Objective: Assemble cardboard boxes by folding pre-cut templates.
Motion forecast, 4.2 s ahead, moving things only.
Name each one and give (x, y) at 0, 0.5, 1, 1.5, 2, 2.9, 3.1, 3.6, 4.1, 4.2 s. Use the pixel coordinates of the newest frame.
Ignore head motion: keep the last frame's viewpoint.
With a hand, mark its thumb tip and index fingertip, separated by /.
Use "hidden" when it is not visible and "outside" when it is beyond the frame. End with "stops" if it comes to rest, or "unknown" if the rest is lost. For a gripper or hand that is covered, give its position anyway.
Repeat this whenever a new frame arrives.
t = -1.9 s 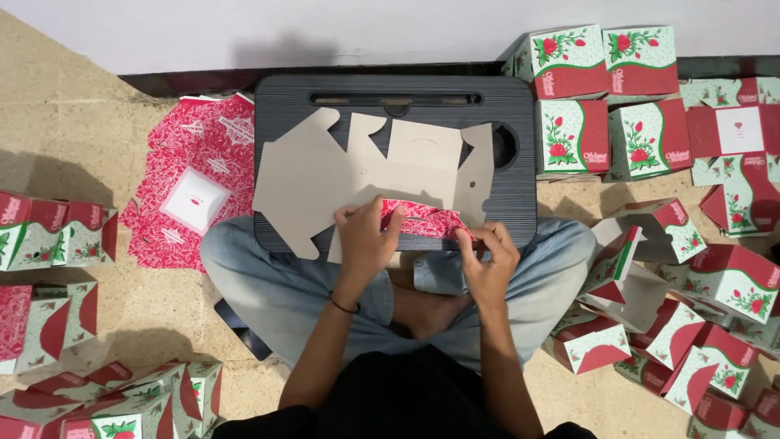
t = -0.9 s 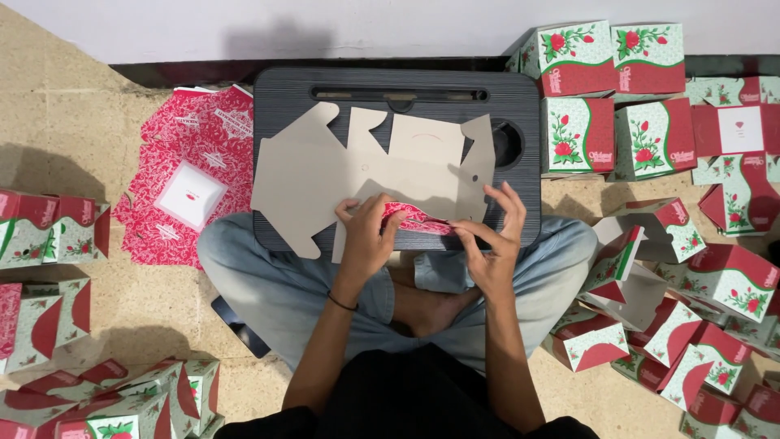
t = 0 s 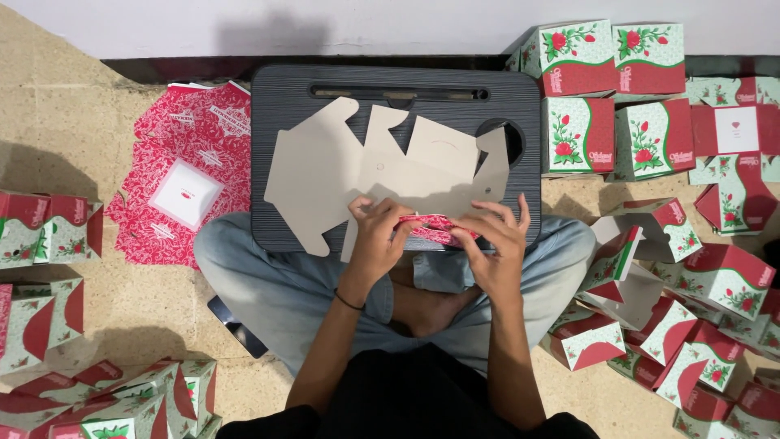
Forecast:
red patterned cardboard box: (396, 179) (397, 177) (396, 174) (398, 174) (394, 184) (404, 171) (422, 169) (400, 169) (382, 148) (382, 148)
left hand: (422, 222)/(415, 221) (401, 316)/(394, 218) (382, 224)/(374, 227) (366, 282)/(363, 277) (349, 240)/(355, 222) (392, 223)/(396, 214) (399, 223)/(408, 220) (318, 209)/(316, 178) (397, 247)/(395, 242) (429, 232)/(419, 195)
right hand: (448, 227)/(450, 222) (445, 233)/(454, 235) (451, 225)/(447, 228) (451, 221)/(447, 225) (464, 228)/(459, 234) (442, 226)/(435, 232) (438, 228)/(431, 233) (375, 313)/(365, 299) (473, 213)/(483, 170) (464, 208)/(477, 160)

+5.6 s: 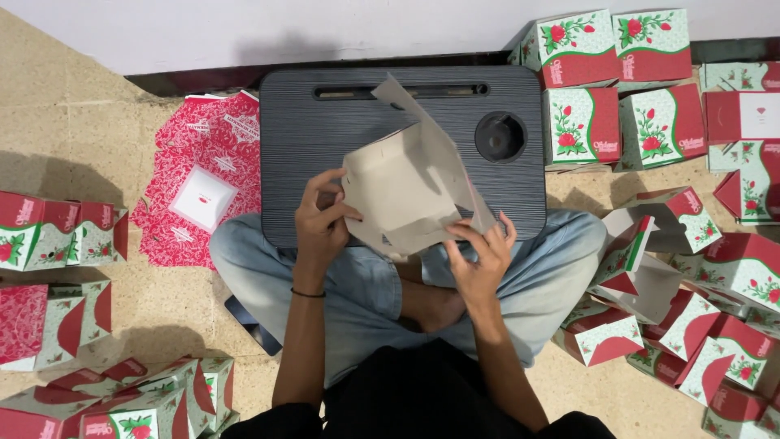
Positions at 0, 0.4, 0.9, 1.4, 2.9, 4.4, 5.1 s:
red patterned cardboard box: (411, 185) (409, 183) (406, 186) (403, 187) (437, 174) (440, 163) (439, 164)
left hand: (339, 194)/(360, 217) (404, 267)/(410, 232) (400, 241)/(415, 218) (394, 239)/(410, 224) (424, 209)/(439, 201) (392, 199)/(392, 207) (412, 197)/(414, 211)
right hand: (441, 232)/(448, 230) (429, 245)/(443, 229) (425, 258)/(434, 235) (472, 245)/(449, 233) (448, 214)/(446, 204) (442, 211)/(439, 211) (444, 216)/(439, 215)

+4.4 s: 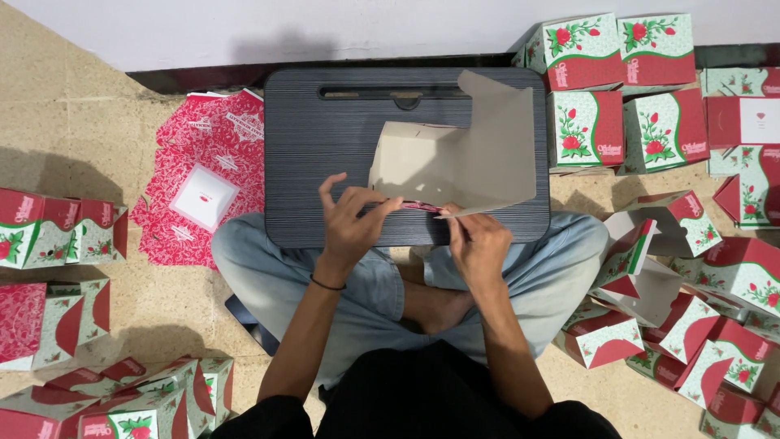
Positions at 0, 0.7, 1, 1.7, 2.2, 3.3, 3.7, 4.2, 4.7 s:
red patterned cardboard box: (445, 162) (443, 163) (441, 149) (465, 141) (460, 160) (460, 153) stops
left hand: (396, 198)/(396, 206) (416, 196)/(417, 210) (433, 226)/(435, 220) (430, 109)/(442, 92) (419, 168)/(447, 137) (420, 176)/(430, 164) stops
right hand: (445, 210)/(443, 211) (447, 216)/(443, 215) (487, 195)/(477, 190) (514, 168)/(525, 136) (503, 204)/(504, 167) (473, 202)/(477, 181) (476, 200)/(475, 184) (473, 199)/(467, 185) (460, 211)/(471, 182)

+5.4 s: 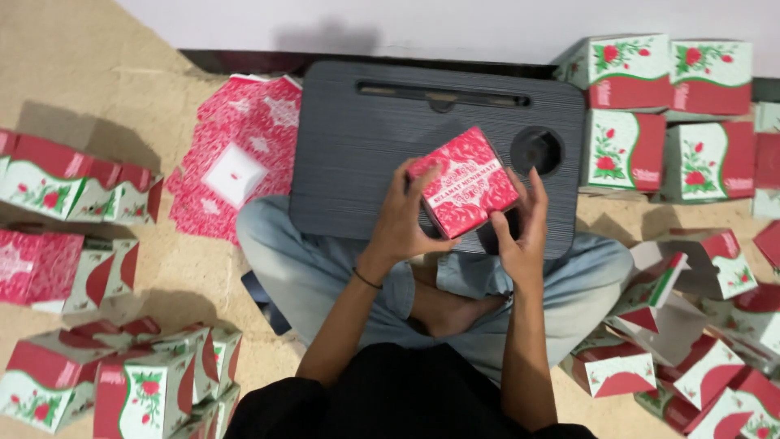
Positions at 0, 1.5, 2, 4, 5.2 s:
red patterned cardboard box: (463, 184) (153, 267) stops
flat red patterned box template: (241, 161) (241, 161) (241, 161) (402, 308) (415, 188)
left hand: (457, 244)/(439, 167) (230, 231)/(202, 227) (232, 232)/(228, 239) (405, 429)/outside (434, 295)/(452, 261)
right hand: (492, 212)/(537, 171) (488, 202)/(490, 183) (487, 201)/(484, 185) (457, 294)/(448, 286) (405, 270)/(408, 252)

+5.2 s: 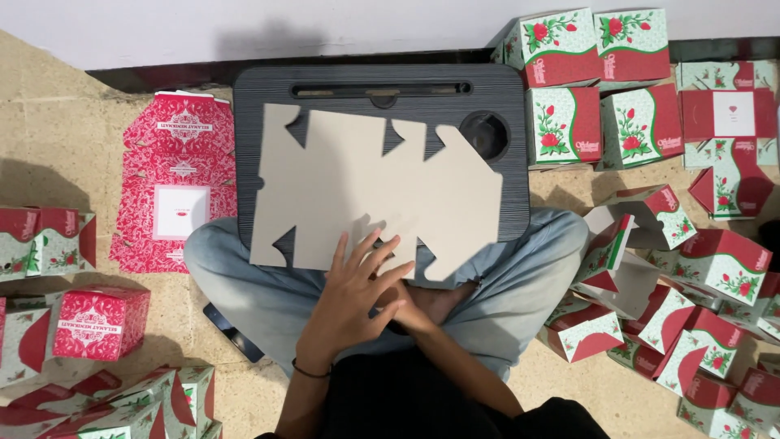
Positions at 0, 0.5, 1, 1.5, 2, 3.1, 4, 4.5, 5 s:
flat red patterned box template: (372, 191) (369, 186) (368, 191) (359, 189) (359, 194) (389, 187) stops
left hand: (406, 299)/(417, 264) (406, 296)/(412, 239) (407, 259)/(413, 228) (416, 247)/(403, 234) (422, 220)/(409, 215) (426, 223)/(430, 183) (416, 193)/(420, 158) (419, 194)/(419, 165) (328, 246)/(302, 236)
right hand: (375, 277)/(375, 258) (409, 296)/(415, 291) (452, 250)/(442, 225) (432, 223)/(447, 223) (432, 220)/(447, 212) (437, 237)/(433, 189) (452, 152)/(472, 158) (434, 207)/(427, 184) (379, 200)/(363, 178)

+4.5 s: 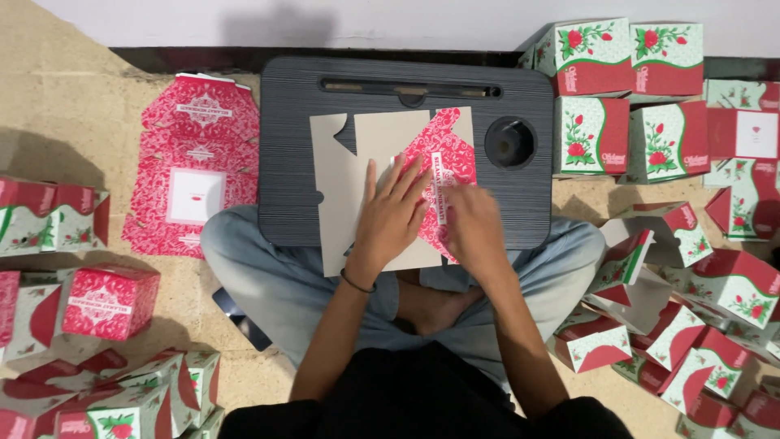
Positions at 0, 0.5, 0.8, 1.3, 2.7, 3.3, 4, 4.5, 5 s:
flat red patterned box template: (396, 190) (398, 191) (399, 195) (412, 191) (448, 179) (382, 189) (384, 188) (386, 184) (392, 188)
left hand: (430, 202)/(432, 173) (336, 250)/(309, 237) (311, 214)/(322, 194) (390, 215)/(382, 179) (398, 204)/(418, 173) (420, 209)/(365, 153) (404, 199)/(356, 146) (398, 199)/(356, 144) (404, 202)/(369, 143)
right hand: (444, 216)/(439, 193) (390, 206)/(375, 182) (382, 209)/(371, 186) (406, 197)/(406, 164) (546, 211)/(536, 201) (389, 219)/(394, 204) (430, 172)/(457, 184) (433, 241)/(445, 230) (427, 243)/(427, 203)

